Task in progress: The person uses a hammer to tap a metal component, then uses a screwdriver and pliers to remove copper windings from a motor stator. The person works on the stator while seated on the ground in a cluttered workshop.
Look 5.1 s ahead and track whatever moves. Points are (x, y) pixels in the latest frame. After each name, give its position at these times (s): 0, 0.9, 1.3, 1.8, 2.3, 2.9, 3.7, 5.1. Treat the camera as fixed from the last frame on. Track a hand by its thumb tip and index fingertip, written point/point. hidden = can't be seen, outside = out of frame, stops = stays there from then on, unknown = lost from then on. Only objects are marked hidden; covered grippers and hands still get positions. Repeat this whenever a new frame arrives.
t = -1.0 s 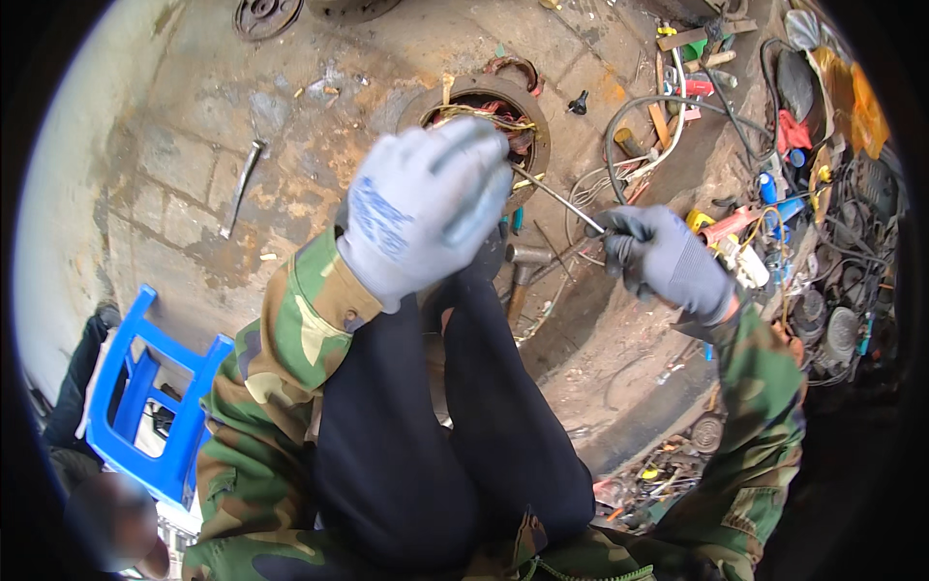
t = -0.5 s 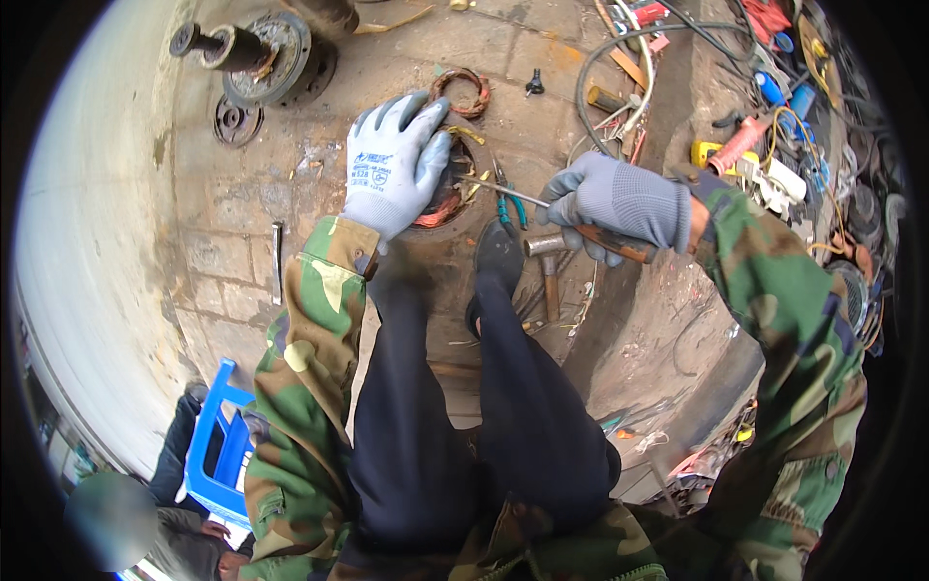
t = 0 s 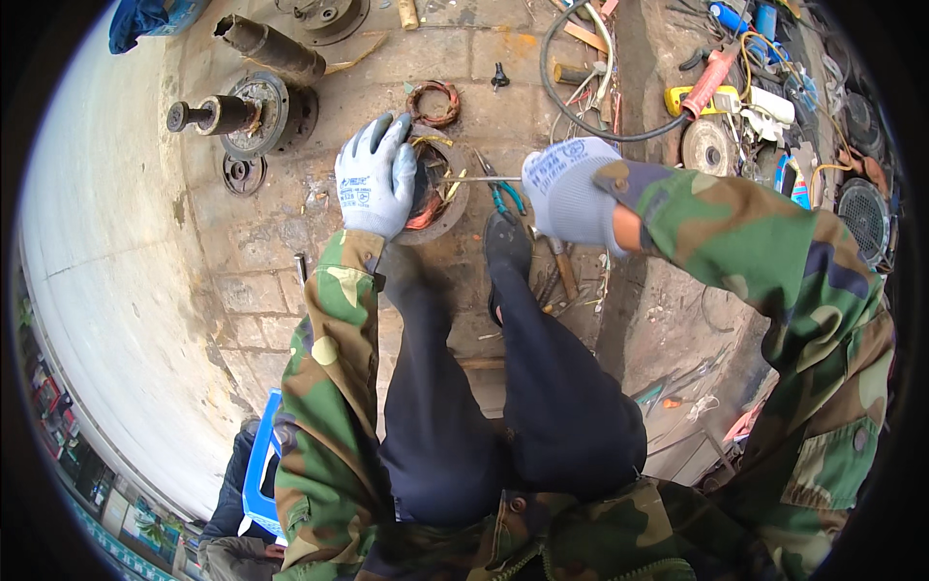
motor stator with copper windings: (424, 186) (419, 186) (417, 172) (419, 200) (420, 181) (415, 181) (415, 182) (366, 154)
long screwdriver with brown handle: (517, 179) (510, 191) (507, 180) (502, 201) (501, 214) (504, 201) (503, 228) hidden
left hand: (407, 150)/(406, 118) (397, 151)/(401, 122) (395, 151)/(398, 121) (399, 152)/(402, 126) (396, 155)/(395, 121) (391, 194)/(382, 149) (389, 185)/(378, 147) (390, 195)/(369, 170)
right hand: (539, 189)/(554, 177) (522, 206)/(536, 196) (515, 201)/(530, 191) (507, 229)/(523, 219) (516, 232)/(535, 223) (516, 217)/(535, 212) (527, 243)/(541, 232) (385, 151)/(403, 121)

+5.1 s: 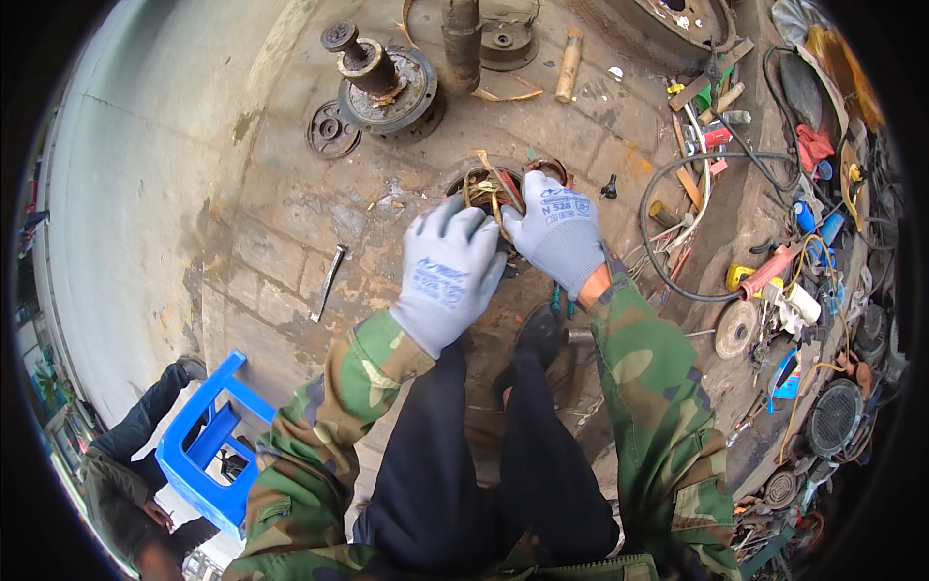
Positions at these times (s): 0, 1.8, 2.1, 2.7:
left hand: (492, 253)/(489, 220) (480, 261)/(472, 257) (525, 269)/(512, 247) (543, 233)/(519, 220)
right hand: (503, 208)/(531, 189) (559, 217)/(556, 219) (555, 214)/(556, 201) (601, 248)/(591, 221)

